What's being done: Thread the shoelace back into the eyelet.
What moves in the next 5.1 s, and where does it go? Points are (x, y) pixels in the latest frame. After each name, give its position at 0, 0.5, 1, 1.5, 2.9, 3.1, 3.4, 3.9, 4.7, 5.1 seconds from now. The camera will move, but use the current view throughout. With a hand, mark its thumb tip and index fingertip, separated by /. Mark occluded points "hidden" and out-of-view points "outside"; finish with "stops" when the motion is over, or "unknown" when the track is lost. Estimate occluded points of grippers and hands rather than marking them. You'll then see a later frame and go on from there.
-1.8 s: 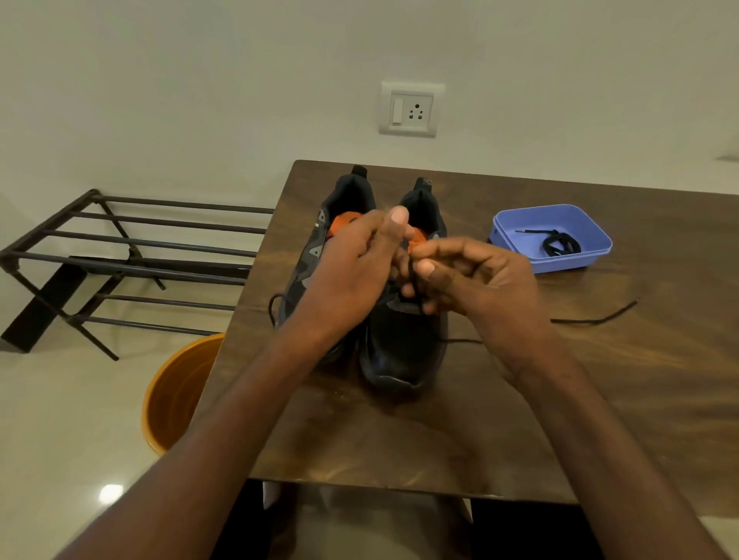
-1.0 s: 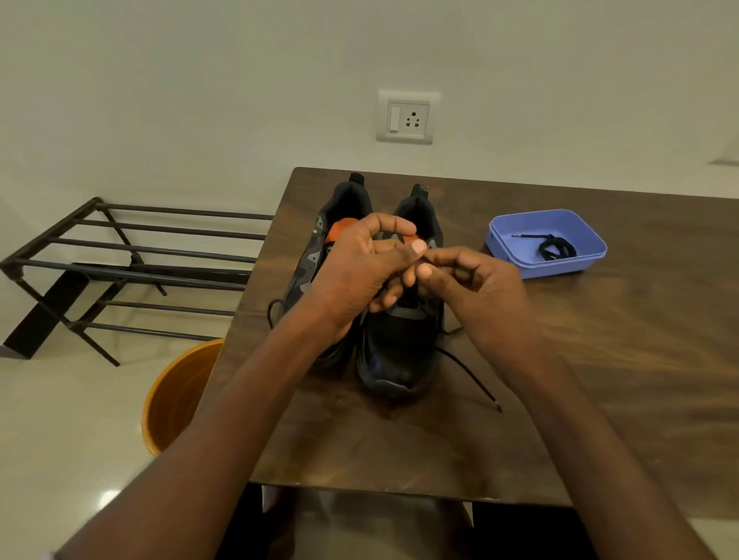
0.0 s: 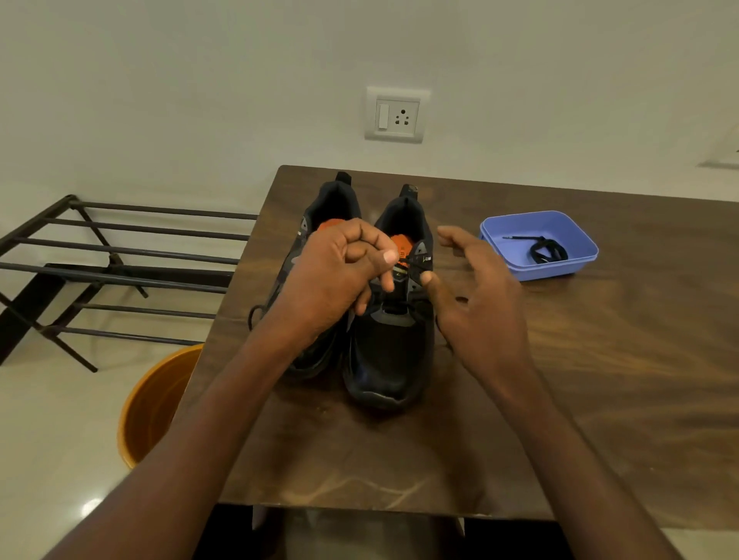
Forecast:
black shoelace: (406, 270) (413, 270) (409, 270) (426, 283) (395, 290) (370, 275) (378, 285) (374, 283) (369, 275) (371, 292)
left hand: (387, 251)/(386, 254) (406, 272)/(384, 259) (383, 266)/(373, 280) (405, 295)/(381, 283) (381, 263)/(383, 261) (340, 212)/(340, 207) (370, 259)/(373, 261) (360, 259)/(369, 264) (320, 200)/(335, 214) (354, 250)/(361, 255)
right hand: (427, 274)/(440, 232) (432, 265)/(420, 254) (424, 271)/(414, 269) (415, 285)/(412, 267) (395, 299)/(403, 265) (386, 316)/(405, 257) (386, 316)/(407, 252) (385, 318)/(406, 251) (381, 314)/(407, 252) (383, 317)/(419, 274)

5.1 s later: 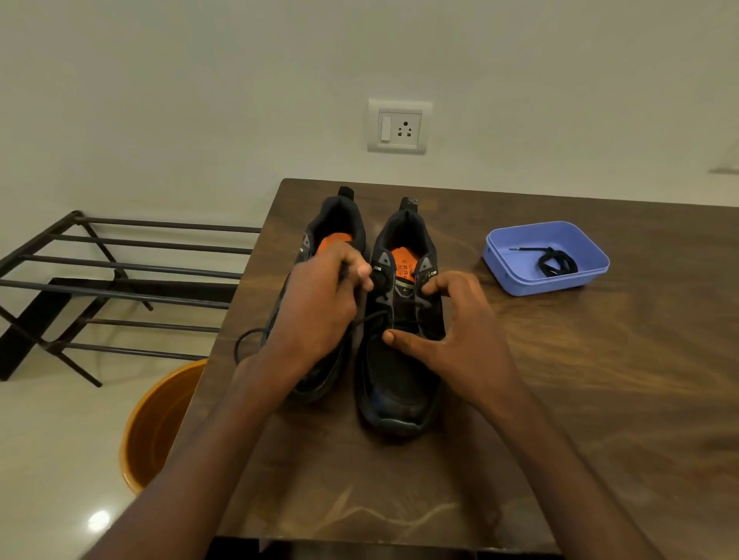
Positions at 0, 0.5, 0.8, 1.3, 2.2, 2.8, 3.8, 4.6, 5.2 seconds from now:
black shoelace: (375, 312) (378, 301) (380, 302) (364, 293) (418, 300) (410, 294) (418, 294) (422, 308) (410, 308)
left hand: (357, 268)/(364, 273) (373, 280)/(374, 285) (372, 286)/(376, 286) (339, 292)/(358, 267) (431, 308)/(437, 289) (394, 291)/(399, 300) (412, 293)/(420, 286) (408, 289)/(405, 296) (361, 285)/(374, 270)
right hand: (387, 338)/(425, 292) (386, 337)/(404, 290) (385, 331)/(398, 287) (380, 327)/(387, 304) (439, 297)/(433, 291) (453, 284)/(451, 283) (436, 282)/(436, 282) (439, 303)/(435, 297) (425, 300)/(425, 304)

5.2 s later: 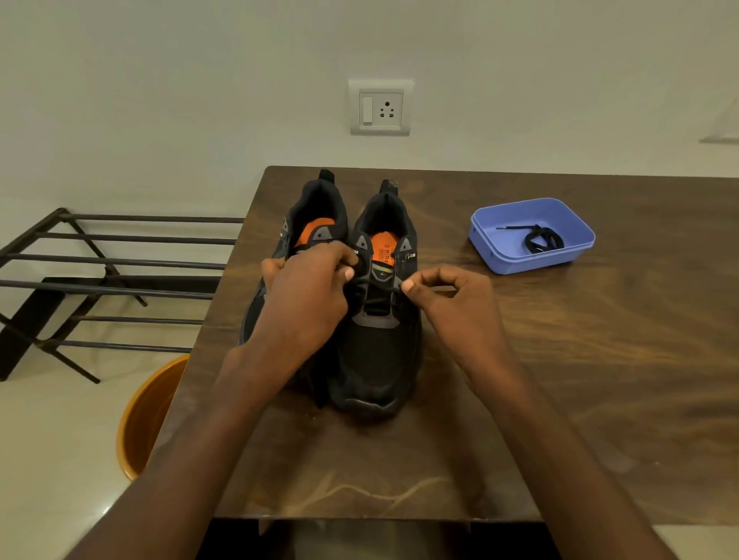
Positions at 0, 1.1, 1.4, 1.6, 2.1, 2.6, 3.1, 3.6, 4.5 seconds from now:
black shoelace: (390, 289) (416, 286) (433, 275) (423, 281) (404, 291) (382, 275) (432, 273) (414, 287) (390, 263)
left hand: (341, 268)/(354, 252) (350, 273)/(362, 265) (341, 270)/(355, 273) (344, 274)/(356, 275) (342, 274)/(363, 270) (359, 255)/(365, 248) (382, 264)/(396, 243) (372, 249)/(374, 248) (384, 260)/(363, 252)
right hand: (405, 279)/(405, 283) (427, 271)/(436, 261) (487, 254)/(486, 256) (431, 267)/(440, 256) (419, 288)/(415, 273) (409, 275)/(400, 264) (499, 251)/(500, 235) (428, 263)/(426, 261) (400, 258)/(396, 249)

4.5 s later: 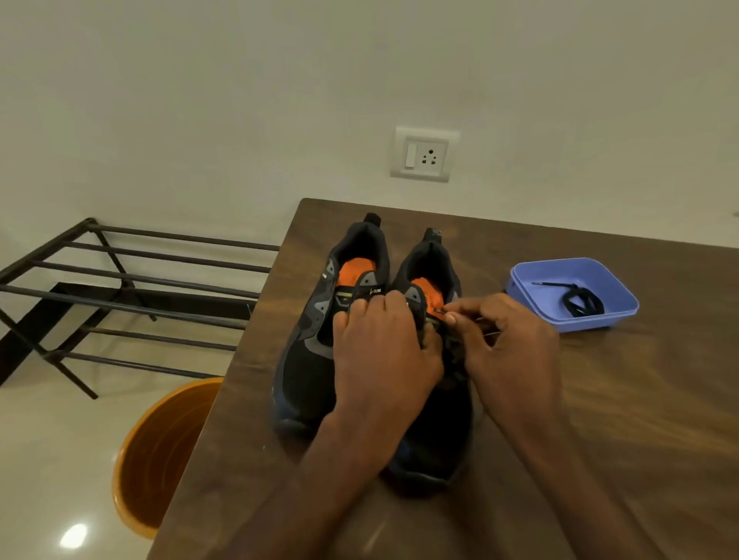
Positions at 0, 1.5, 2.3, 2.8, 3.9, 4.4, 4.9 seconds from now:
black shoelace: (441, 320) (427, 331) (399, 321) (402, 324) (399, 334) (392, 342) (477, 305)
left hand: (437, 316)/(414, 305) (424, 326)/(418, 321) (391, 279)/(387, 268) (392, 267)/(386, 270) (389, 329)/(420, 312) (379, 326)/(401, 293) (401, 309)/(425, 264)
right hand: (453, 316)/(449, 306) (426, 330)/(426, 322) (412, 351)/(442, 283) (412, 351)/(442, 283) (413, 351)/(436, 299) (410, 353)/(421, 343) (513, 305)/(500, 296)

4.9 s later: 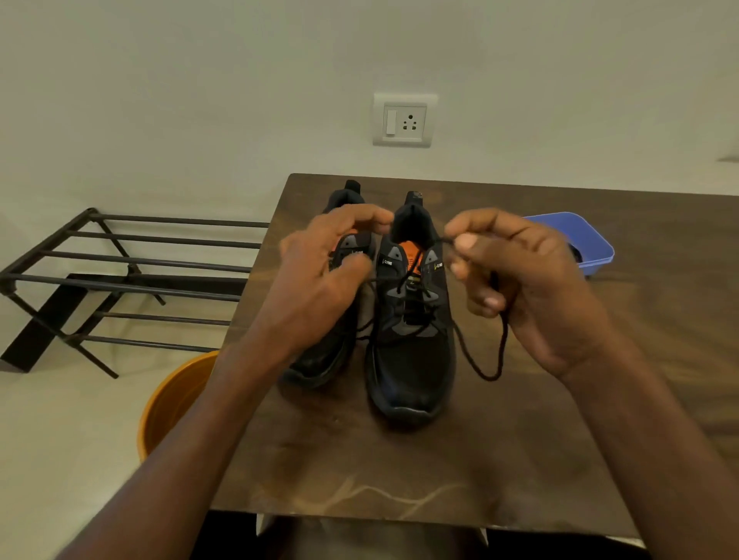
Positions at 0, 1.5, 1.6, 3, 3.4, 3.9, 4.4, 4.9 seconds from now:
black shoelace: (430, 247) (460, 278) (435, 278) (412, 272) (419, 278) (418, 283) (421, 292) (413, 290)
left hand: (368, 259)/(388, 217) (398, 274)/(400, 275) (429, 279)/(428, 265) (410, 263)/(413, 250) (413, 270)/(419, 256) (409, 283)/(418, 280) (410, 278)/(406, 270) (364, 279)/(388, 256)
right hand: (461, 244)/(450, 238) (476, 242)/(476, 258) (446, 251)/(445, 264) (416, 262)/(436, 251) (430, 266)/(441, 260) (442, 276)/(441, 267) (425, 295)/(427, 284) (451, 275)/(443, 275)

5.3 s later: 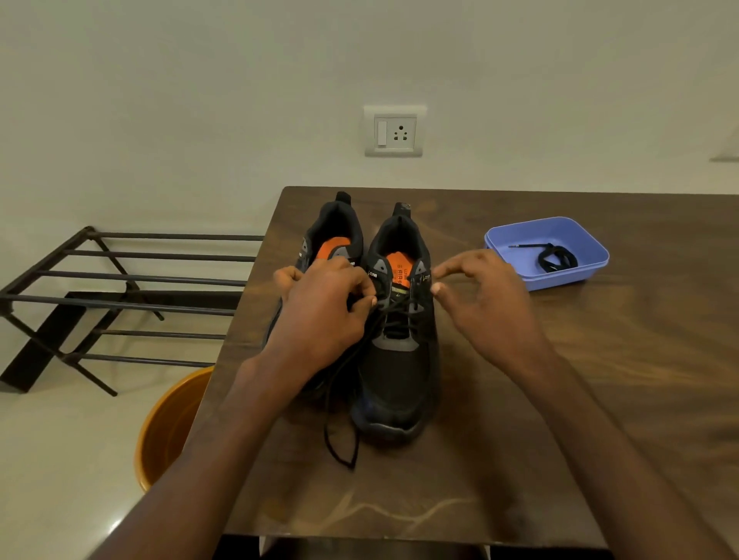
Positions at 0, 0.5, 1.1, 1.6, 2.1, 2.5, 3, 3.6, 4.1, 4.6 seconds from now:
black shoelace: (402, 300) (394, 304) (397, 300) (397, 304) (394, 304) (394, 305) (395, 299) (397, 304) (392, 295) (418, 286)
left hand: (368, 296)/(371, 294) (376, 289)/(378, 288) (373, 294)/(375, 293) (371, 294)/(375, 288) (367, 294)/(372, 293) (370, 297)/(372, 296) (372, 290)/(375, 289) (368, 290)/(377, 285) (361, 237)/(399, 260) (362, 250)/(378, 235)
right hand: (438, 289)/(436, 273) (410, 295)/(416, 294) (426, 284)/(426, 286) (423, 287)/(428, 292) (419, 293)/(426, 296) (420, 294)/(421, 299) (426, 289)/(426, 292) (432, 292)/(427, 300) (405, 268)/(393, 253) (500, 300)/(486, 301)

